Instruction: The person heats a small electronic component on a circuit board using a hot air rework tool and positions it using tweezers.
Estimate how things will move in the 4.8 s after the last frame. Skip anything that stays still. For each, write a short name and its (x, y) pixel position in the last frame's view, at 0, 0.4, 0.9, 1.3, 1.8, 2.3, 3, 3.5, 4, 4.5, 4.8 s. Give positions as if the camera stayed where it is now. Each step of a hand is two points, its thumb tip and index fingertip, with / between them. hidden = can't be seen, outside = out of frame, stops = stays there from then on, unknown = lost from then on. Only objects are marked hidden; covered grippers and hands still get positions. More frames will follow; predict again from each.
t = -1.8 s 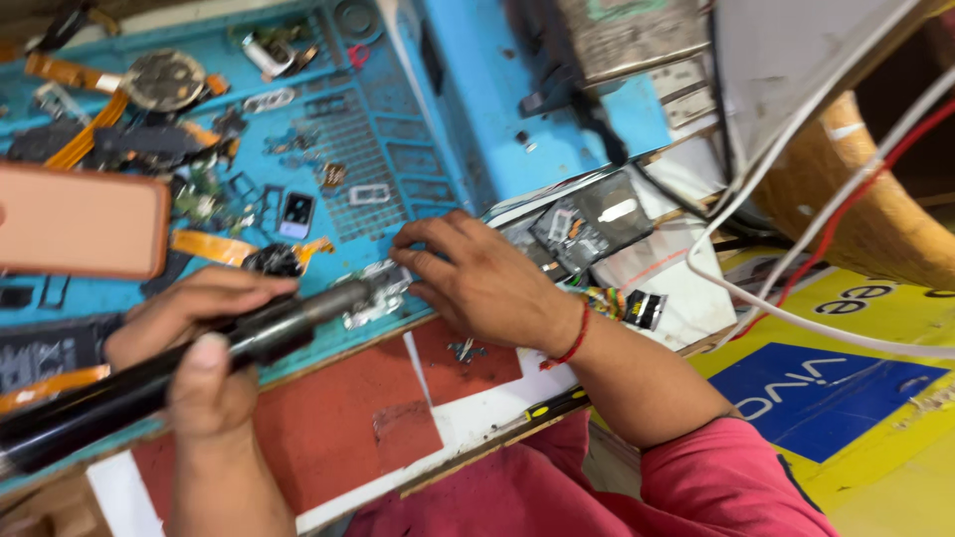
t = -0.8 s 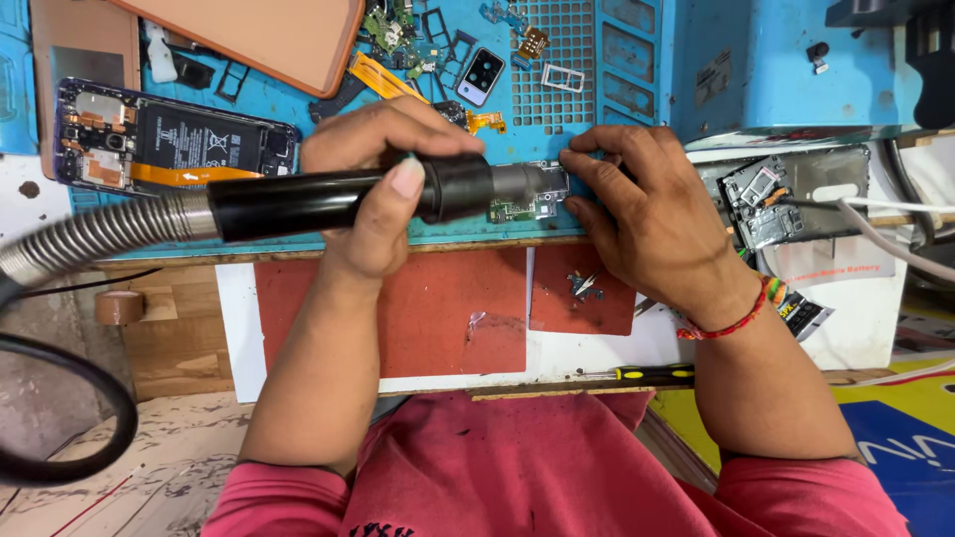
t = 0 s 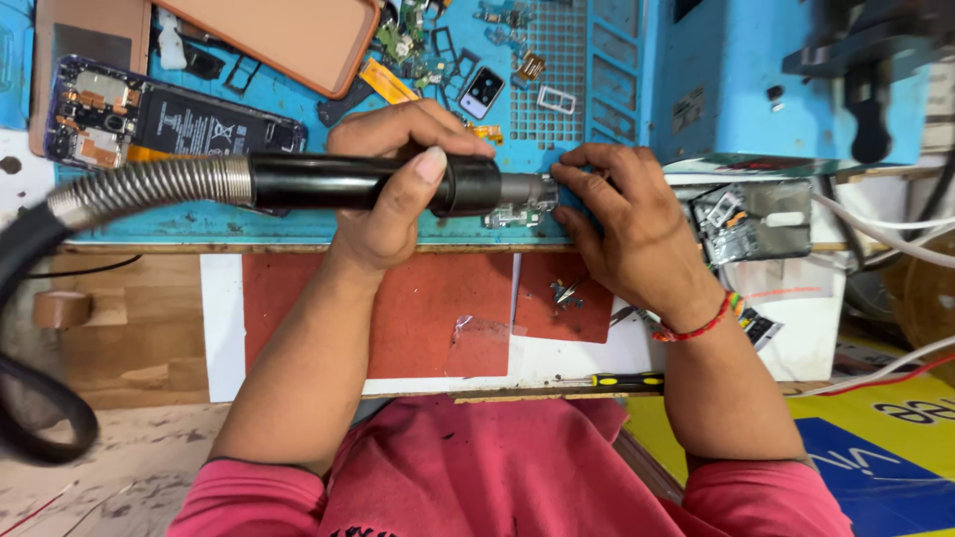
black hot air rework gun: (358, 182) (369, 199) (350, 198) (350, 182) (359, 194) (365, 207) (358, 196) (365, 194) (348, 181) (353, 184) (356, 195)
left hand: (436, 173)/(466, 163) (455, 190)/(472, 170) (435, 183)/(462, 165) (443, 175)/(465, 157) (448, 180)/(469, 158) (454, 188)/(469, 165) (457, 186)/(467, 162) (459, 192)/(472, 167) (442, 173)/(465, 157) (444, 175)/(469, 160) (444, 182)/(466, 161)

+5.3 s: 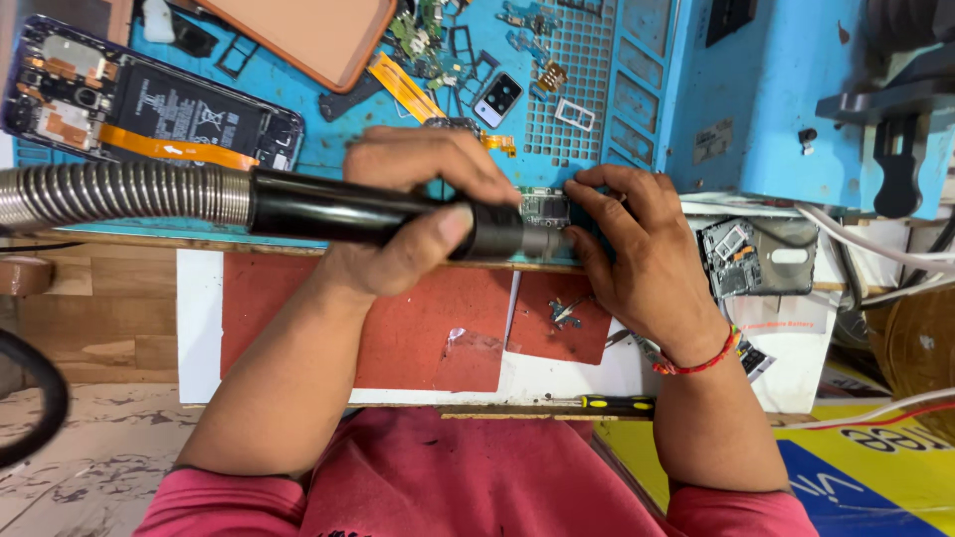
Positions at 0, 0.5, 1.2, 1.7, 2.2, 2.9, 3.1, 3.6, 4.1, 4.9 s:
black hot air rework gun: (363, 213) (360, 225) (373, 212) (370, 232) (360, 221) (366, 225) (354, 205) (360, 209) (364, 205) (366, 214)

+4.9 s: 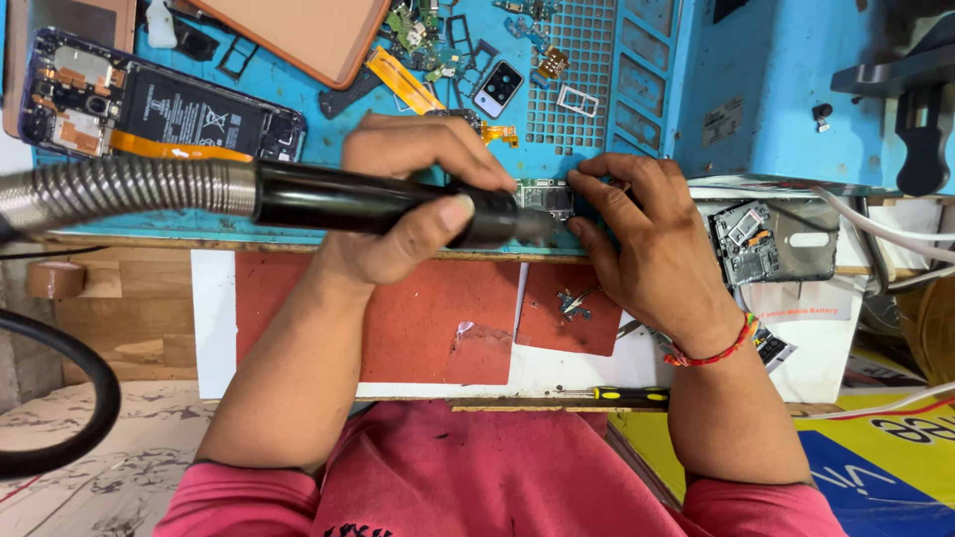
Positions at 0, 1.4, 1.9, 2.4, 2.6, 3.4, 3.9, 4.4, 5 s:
black hot air rework gun: (364, 204) (352, 209) (350, 205) (368, 207) (363, 209) (355, 209) (342, 196) (345, 190) (356, 196)
left hand: (459, 204)/(482, 175) (454, 206)/(474, 174) (459, 200)/(477, 169) (463, 207)/(481, 175) (459, 207)/(479, 173) (455, 200)/(473, 172) (442, 191)/(467, 166) (439, 191)/(471, 168) (456, 194)/(477, 165)

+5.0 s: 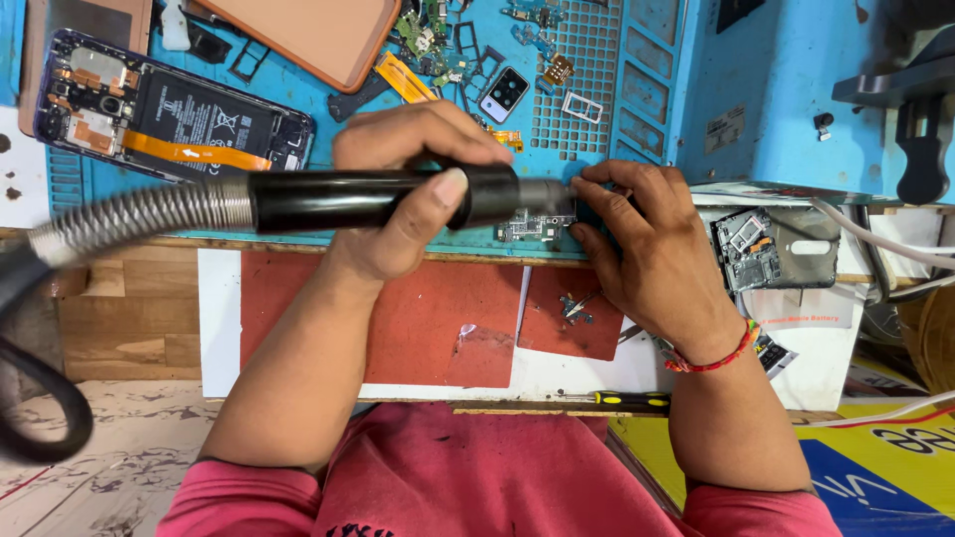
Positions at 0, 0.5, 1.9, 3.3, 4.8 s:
left hand: (461, 199)/(481, 170) (462, 217)/(486, 190) (453, 201)/(479, 174) (452, 220)/(484, 191) (466, 224)/(489, 192)

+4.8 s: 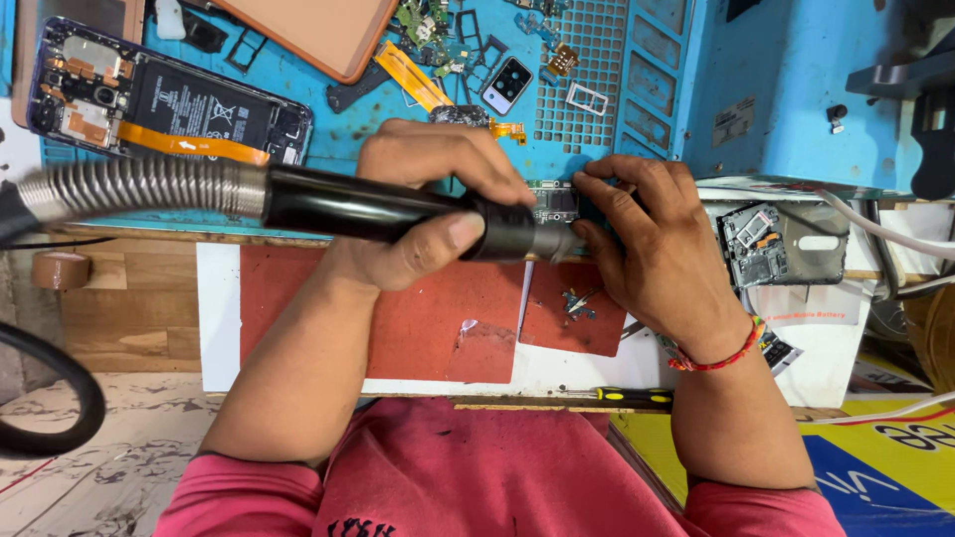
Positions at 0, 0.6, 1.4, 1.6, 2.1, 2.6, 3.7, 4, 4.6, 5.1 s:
black hot air rework gun: (376, 210) (368, 196) (365, 199) (358, 205) (355, 198) (371, 207) (344, 200) (357, 199) (361, 203) (345, 201)
left hand: (470, 222)/(493, 189) (463, 203)/(486, 176) (463, 206)/(486, 179) (461, 210)/(484, 179) (459, 198)/(483, 166) (471, 212)/(490, 178) (444, 193)/(468, 166) (456, 208)/(486, 177) (461, 207)/(486, 178) (453, 204)/(478, 173)

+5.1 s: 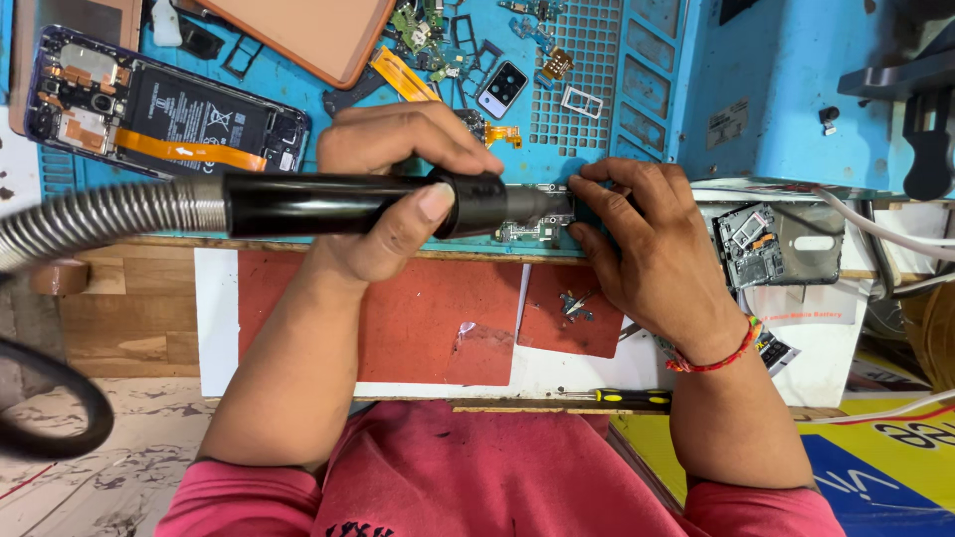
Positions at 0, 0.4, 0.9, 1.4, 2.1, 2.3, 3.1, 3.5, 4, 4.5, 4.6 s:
black hot air rework gun: (343, 204) (339, 199) (338, 206) (343, 203) (344, 204) (351, 211) (351, 209) (354, 198) (365, 209) (360, 213) (369, 216)
left hand: (451, 207)/(476, 175) (444, 208)/(476, 174) (432, 210)/(460, 186) (441, 204)/(466, 178) (439, 206)/(467, 181) (448, 210)/(473, 180) (456, 209)/(475, 175) (451, 202)/(476, 170) (462, 214)/(483, 180) (464, 213)/(482, 175) (464, 225)/(486, 189)

